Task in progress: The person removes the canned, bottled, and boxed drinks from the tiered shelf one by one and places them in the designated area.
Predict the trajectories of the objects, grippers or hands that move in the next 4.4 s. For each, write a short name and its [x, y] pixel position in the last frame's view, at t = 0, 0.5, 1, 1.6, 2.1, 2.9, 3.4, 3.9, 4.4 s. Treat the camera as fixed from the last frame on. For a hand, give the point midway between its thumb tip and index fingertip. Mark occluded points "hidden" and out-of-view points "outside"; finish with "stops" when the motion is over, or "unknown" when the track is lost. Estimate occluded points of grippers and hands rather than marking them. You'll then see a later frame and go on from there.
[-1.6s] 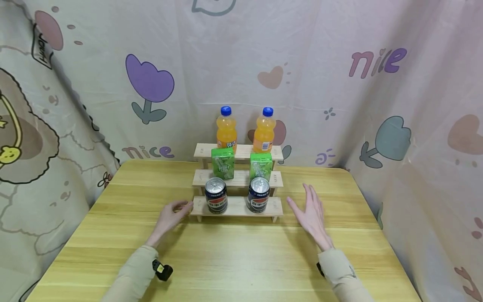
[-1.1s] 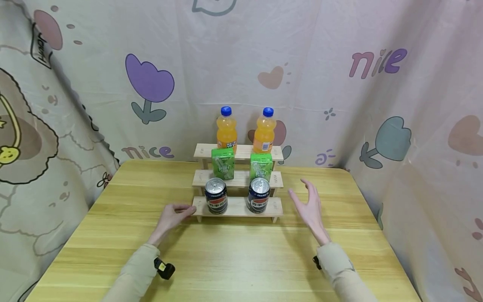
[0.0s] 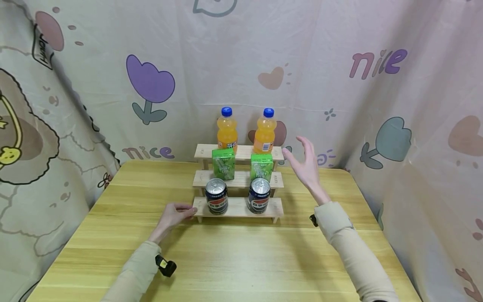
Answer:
orange soda bottle with blue cap: [265, 133] [265, 133] [265, 133] [265, 133] [265, 133] [276, 131] [303, 140] [313, 156] [315, 168]
right hand: [287, 143] [279, 124] [267, 116] [262, 112] [261, 113] [276, 112] [303, 122] [316, 142] [318, 155]

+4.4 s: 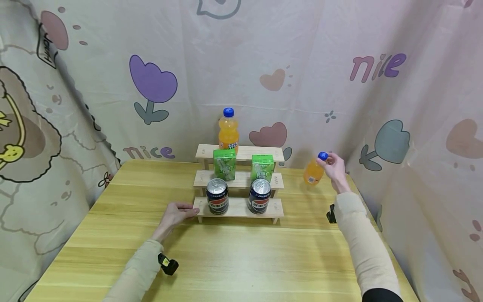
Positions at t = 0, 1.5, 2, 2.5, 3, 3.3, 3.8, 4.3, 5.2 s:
right hand: [318, 157] [320, 163] [318, 154] [309, 141] [285, 132] [269, 129] [249, 123] [234, 117] [220, 114]

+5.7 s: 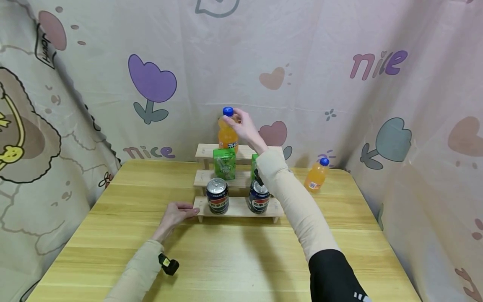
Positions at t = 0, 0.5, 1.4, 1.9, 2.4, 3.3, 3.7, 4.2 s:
orange soda bottle with blue cap: [228, 133] [234, 128] [285, 129] [299, 141] [298, 160] [296, 176] stops
right hand: [219, 113] [227, 107] [285, 108] [300, 122] [300, 144] [297, 162] stops

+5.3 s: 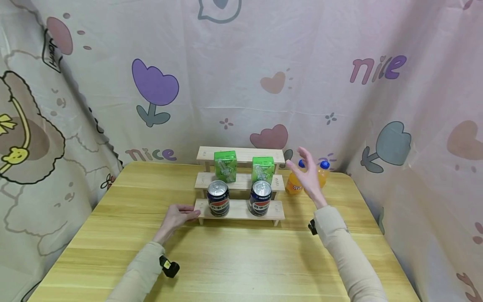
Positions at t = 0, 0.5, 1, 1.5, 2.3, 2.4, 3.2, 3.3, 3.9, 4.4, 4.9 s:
green drink carton: [263, 170] [263, 170] [263, 170] [262, 170] [272, 165] [277, 165] [312, 175] [316, 176] [325, 187] [324, 193] [323, 195]
right hand: [290, 155] [272, 161] [264, 164] [262, 165] [276, 157] [281, 157] [317, 168] [321, 170] [330, 180] [327, 184] [324, 185]

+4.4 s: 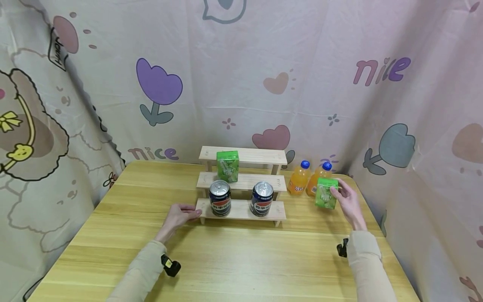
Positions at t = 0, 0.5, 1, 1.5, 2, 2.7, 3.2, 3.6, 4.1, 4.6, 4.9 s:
right hand: [329, 185] [327, 187] [327, 186] [338, 187] [339, 187] [333, 174] [313, 167] [289, 163] [264, 155] [246, 150] [236, 152]

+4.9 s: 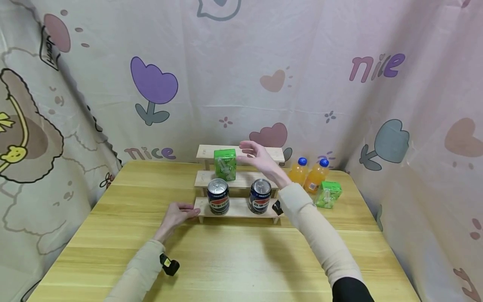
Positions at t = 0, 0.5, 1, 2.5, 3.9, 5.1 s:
green drink carton: [225, 164] [225, 164] [226, 164] [233, 158] [287, 163] [300, 188]
right hand: [233, 150] [226, 153] [222, 154] [234, 148] [294, 158] [303, 182]

